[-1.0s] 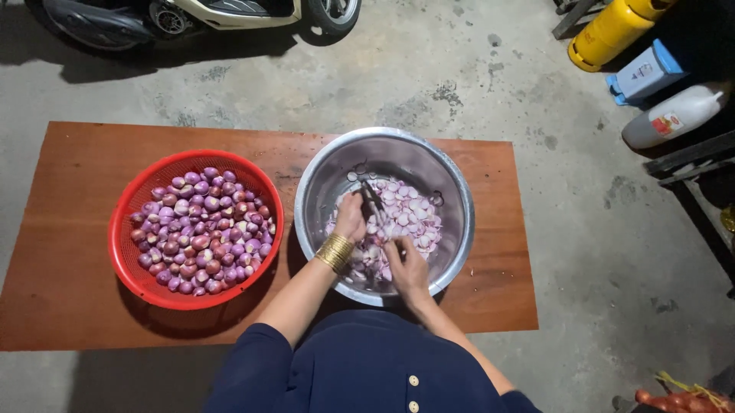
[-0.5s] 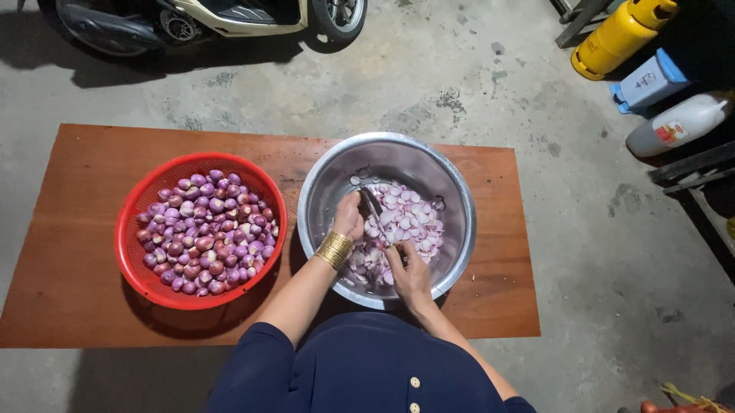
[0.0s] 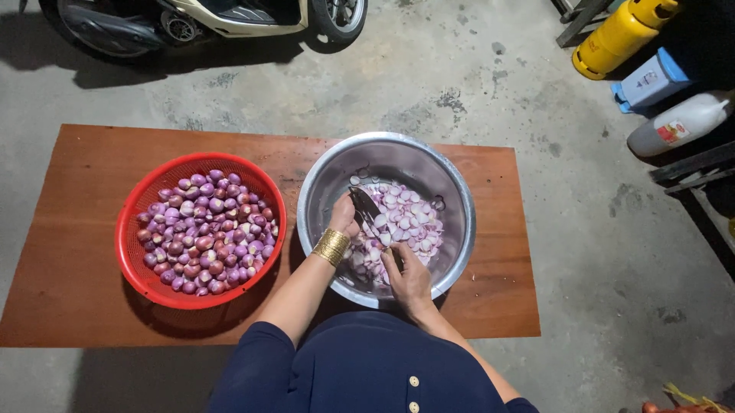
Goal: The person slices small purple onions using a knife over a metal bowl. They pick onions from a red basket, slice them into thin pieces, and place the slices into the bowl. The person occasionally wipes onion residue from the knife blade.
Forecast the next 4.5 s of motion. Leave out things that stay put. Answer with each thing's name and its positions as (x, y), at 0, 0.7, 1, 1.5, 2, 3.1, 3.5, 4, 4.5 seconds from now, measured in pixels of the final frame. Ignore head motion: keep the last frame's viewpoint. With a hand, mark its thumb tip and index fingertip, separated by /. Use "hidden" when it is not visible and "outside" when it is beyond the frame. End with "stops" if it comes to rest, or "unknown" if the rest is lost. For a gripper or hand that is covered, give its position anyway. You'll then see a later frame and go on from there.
dark-bladed slicing knife: (369, 212) (371, 207) (383, 194) (383, 199) (386, 196) (385, 195) (383, 196) (379, 208) (382, 198)
small purple onion: (361, 210) (359, 212) (377, 207) (379, 213) (378, 209) (380, 208) (377, 208) (366, 205) (369, 202)
left hand: (357, 191)/(362, 189) (363, 203)/(366, 202) (377, 201)/(380, 204) (375, 203)/(380, 205) (374, 202)/(373, 201) (379, 196)/(377, 195) (375, 195)/(372, 195) (370, 197)/(368, 189) (375, 201)/(369, 187)
right hand: (384, 253)/(388, 247) (384, 248)/(388, 246) (394, 232)/(399, 230) (393, 235)/(398, 234) (396, 233)/(401, 231) (396, 234)/(400, 230) (394, 235)/(400, 231) (390, 249)/(395, 243) (394, 239)/(399, 233)

